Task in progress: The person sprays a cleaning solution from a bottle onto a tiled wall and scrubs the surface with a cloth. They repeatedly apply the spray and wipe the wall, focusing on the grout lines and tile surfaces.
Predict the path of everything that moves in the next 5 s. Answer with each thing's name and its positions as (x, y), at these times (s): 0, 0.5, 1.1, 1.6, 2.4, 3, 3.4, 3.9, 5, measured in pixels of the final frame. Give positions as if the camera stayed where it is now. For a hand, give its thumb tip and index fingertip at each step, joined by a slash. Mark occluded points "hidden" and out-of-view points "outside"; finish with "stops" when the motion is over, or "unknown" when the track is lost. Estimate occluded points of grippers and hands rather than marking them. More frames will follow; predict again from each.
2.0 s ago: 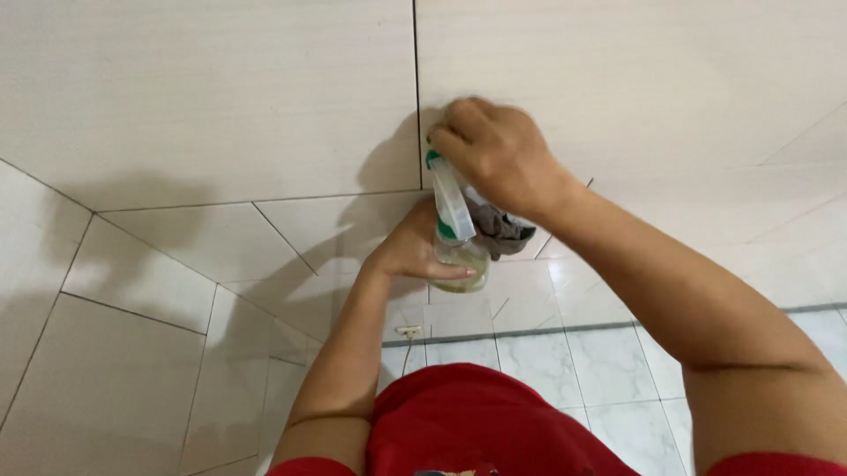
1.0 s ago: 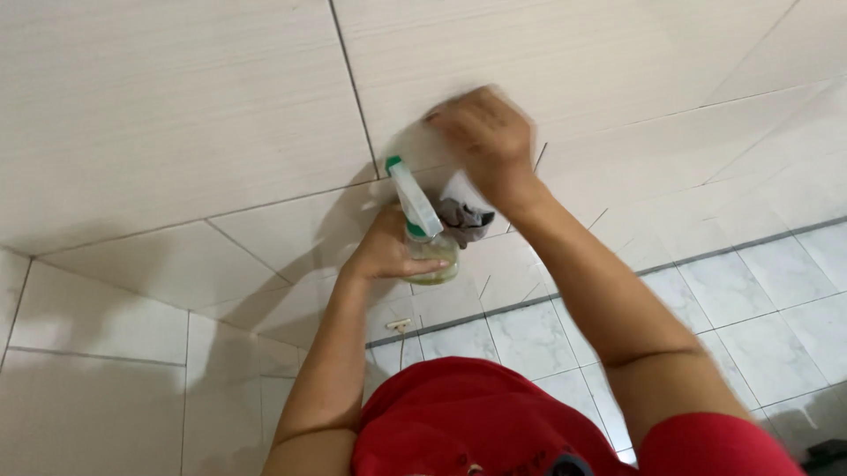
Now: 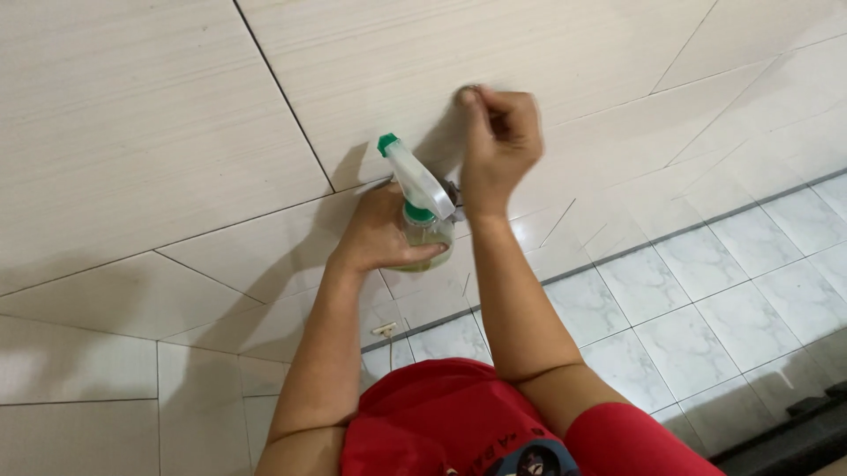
clear spray bottle with green nozzle: (420, 212) (412, 215) (412, 220) (414, 222) (413, 228) (417, 228) (414, 228) (419, 230) (500, 221)
grey cloth: (451, 197) (445, 205) (451, 208) (449, 210) (446, 213) (452, 214) (459, 212) (454, 214) (546, 215)
small metal coin: (467, 93) (454, 101) (477, 87) (417, 102) (436, 92) (457, 87) (505, 60) (450, 76) (606, 39)
left hand: (444, 252)/(428, 215) (436, 260)/(424, 220) (436, 262)/(423, 226) (436, 268)/(426, 220) (436, 269)/(426, 231) (438, 269)/(425, 227) (432, 268)/(429, 216) (437, 270)/(432, 215) (502, 277)/(510, 231)
right hand: (465, 92)/(478, 96) (444, 102)/(456, 105) (476, 84)/(485, 88) (413, 96)/(427, 102) (436, 86)/(448, 96) (445, 88)/(459, 92) (507, 64)/(518, 64) (450, 77)/(460, 78) (605, 46)/(612, 44)

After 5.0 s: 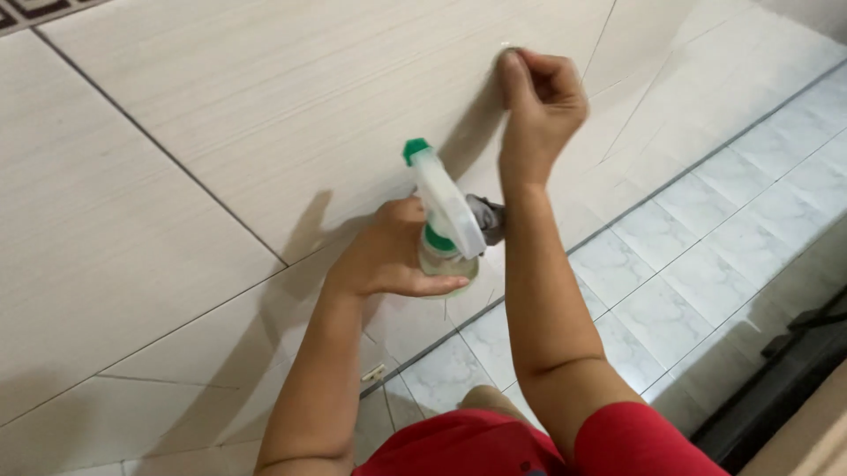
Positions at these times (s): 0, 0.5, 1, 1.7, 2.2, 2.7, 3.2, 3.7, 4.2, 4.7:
clear spray bottle with green nozzle: (443, 231) (416, 250) (391, 258) (377, 253) (388, 264) (396, 253) (392, 256) (392, 260) (389, 259) (383, 259)
grey cloth: (486, 219) (491, 241) (426, 243) (413, 241) (424, 243) (410, 226) (421, 242) (419, 245) (423, 245) (426, 245)
small metal coin: (508, 53) (396, 125) (423, 102) (409, 105) (419, 104) (399, 134) (403, 122) (398, 128) (364, 136) (439, 124)
left hand: (455, 285)/(454, 240) (433, 302)/(418, 265) (412, 312)/(400, 264) (399, 304)/(392, 237) (407, 309)/(406, 245) (416, 301)/(409, 250) (413, 308)/(410, 233) (414, 309)/(412, 241) (412, 305)/(406, 243) (408, 304)/(401, 241)
right hand: (509, 60)/(514, 58) (391, 123)/(410, 122) (422, 99)/(436, 102) (411, 103)/(420, 108) (418, 101)/(433, 108) (395, 132)/(409, 139) (400, 119)/(416, 121) (392, 123)/(408, 124) (357, 131)/(372, 131) (438, 121)/(447, 126)

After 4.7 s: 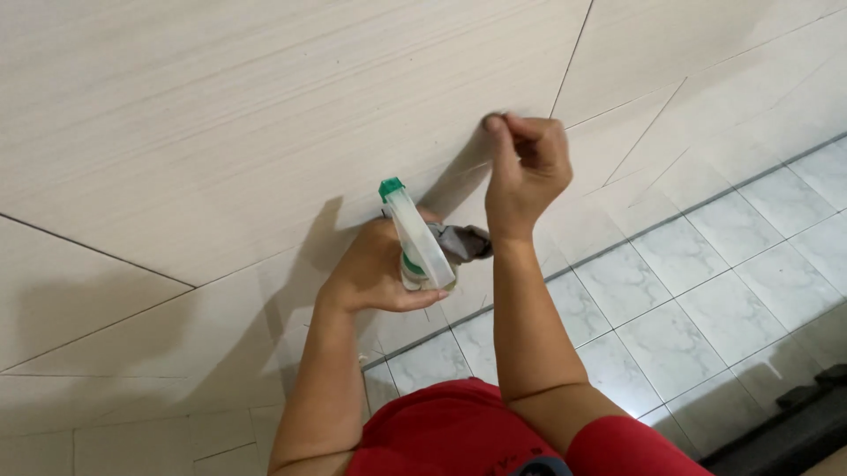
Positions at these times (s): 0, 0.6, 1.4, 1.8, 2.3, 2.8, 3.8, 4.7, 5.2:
clear spray bottle with green nozzle: (418, 251) (427, 247) (428, 238) (437, 244) (439, 240) (442, 247) (448, 246) (443, 244) (436, 254)
grey cloth: (463, 242) (460, 243) (466, 236) (474, 242) (481, 239) (486, 246) (485, 243) (461, 224) (486, 249)
small metal coin: (494, 119) (470, 130) (481, 120) (495, 97) (496, 100) (530, 99) (499, 104) (446, 124) (546, 74)
left hand: (439, 299)/(438, 235) (445, 297)/(443, 245) (443, 286)/(441, 240) (452, 295)/(453, 247) (453, 293)/(456, 238) (456, 299)/(460, 239) (464, 299)/(451, 259) (453, 293)/(457, 244) (453, 302)/(457, 238)
right hand: (492, 116)/(502, 122) (471, 126)/(480, 128) (477, 114)/(487, 119) (494, 94)/(499, 100) (498, 99)/(502, 106) (528, 101)/(539, 104) (493, 104)/(504, 109) (443, 121)/(454, 129) (545, 70)/(554, 79)

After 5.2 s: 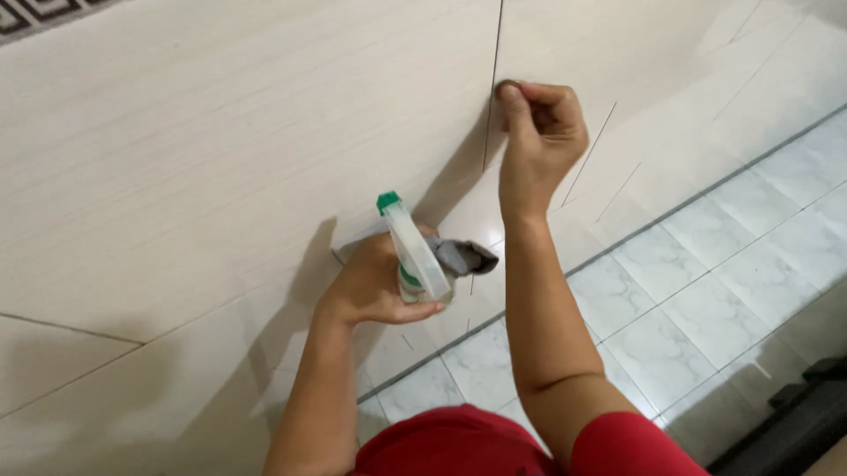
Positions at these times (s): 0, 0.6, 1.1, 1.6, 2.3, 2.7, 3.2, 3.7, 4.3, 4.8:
clear spray bottle with green nozzle: (417, 264) (423, 258) (429, 258) (426, 257) (448, 229) (430, 241) (435, 243) (431, 249) (434, 248) (439, 246)
grey cloth: (464, 257) (465, 254) (463, 250) (471, 252) (475, 246) (478, 243) (482, 242) stops
small metal coin: (507, 87) (456, 111) (439, 115) (509, 76) (433, 105) (487, 64) (485, 62) (487, 60) (479, 53) (454, 72)
left hand: (436, 310)/(436, 248) (441, 307)/(440, 253) (446, 298)/(446, 255) (441, 303)/(443, 239) (458, 286)/(439, 251) (445, 294)/(450, 246) (448, 295)/(456, 230) (448, 298)/(451, 233) (450, 298)/(454, 231) (451, 297)/(458, 236)
right hand: (505, 83)/(515, 92) (453, 106)/(464, 111) (438, 117)/(444, 124) (507, 77)/(514, 76) (427, 102)/(442, 104) (488, 63)/(495, 67) (485, 64)/(493, 63) (486, 61)/(493, 62) (478, 54)/(486, 55) (453, 71)/(464, 74)

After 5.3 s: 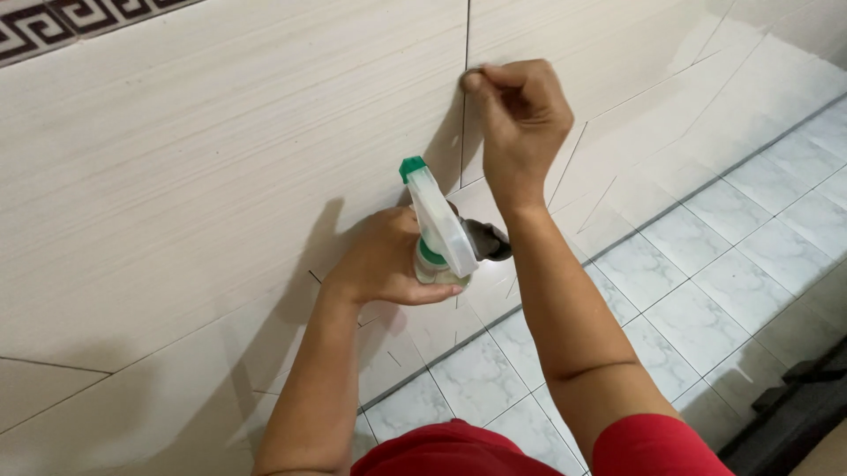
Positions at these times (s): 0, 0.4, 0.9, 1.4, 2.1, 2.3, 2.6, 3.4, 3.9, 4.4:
small metal coin: (471, 78) (438, 97) (404, 117) (490, 27) (493, 9) (482, 15) (450, 57) (456, 35) (460, 20) (467, 9)
left hand: (449, 288)/(444, 257) (454, 290)/(453, 242) (453, 296)/(451, 252) (452, 299)/(459, 233) (450, 301)/(457, 233) (452, 298)/(457, 231) (456, 288)/(459, 244) (448, 288)/(453, 237) stops
right hand: (469, 77)/(483, 78) (439, 97)/(447, 101) (403, 117)/(414, 118) (485, 32)/(501, 35) (491, 13)/(501, 10) (482, 19)/(493, 18) (454, 54)/(456, 68) (472, 15)/(481, 13) (460, 19)/(470, 29) (462, 7)/(474, 22)

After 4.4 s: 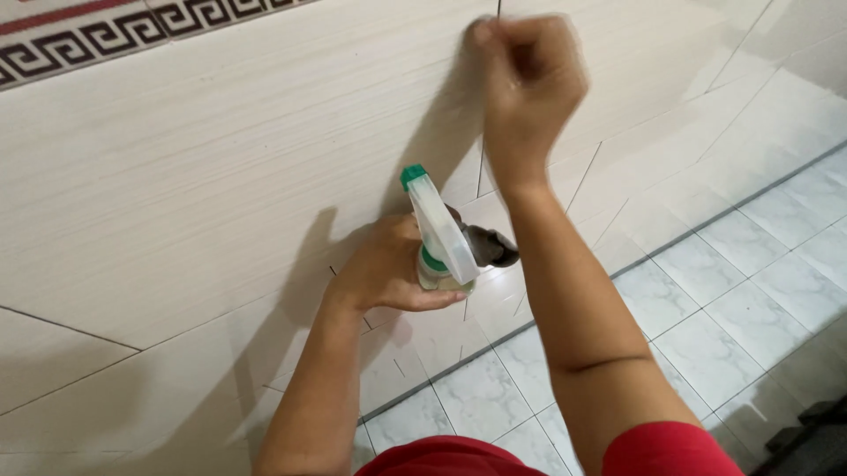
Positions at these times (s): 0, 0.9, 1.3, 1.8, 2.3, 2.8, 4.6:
clear spray bottle with green nozzle: (439, 246) (438, 245) (436, 244) (430, 246) (430, 247) (417, 281) (456, 289)
grey cloth: (490, 246) (478, 243) (477, 242) (479, 244) (457, 241) (476, 270) (486, 13)
small metal coin: (483, 28) (451, 36) (434, 43) outside (349, 51) (490, 221) hidden
left hand: (454, 298)/(458, 244) (454, 296)/(458, 247) (454, 293)/(452, 255) (446, 300)/(451, 239) (447, 295)/(450, 255) (460, 348)/(474, 230) (479, 338)/(494, 242)
right hand: (478, 25)/(489, 39) (448, 36)/(459, 43) (432, 44)/(446, 49) outside/(486, 6) (346, 49)/(358, 52) (490, 216)/(502, 220) (490, 13)/outside

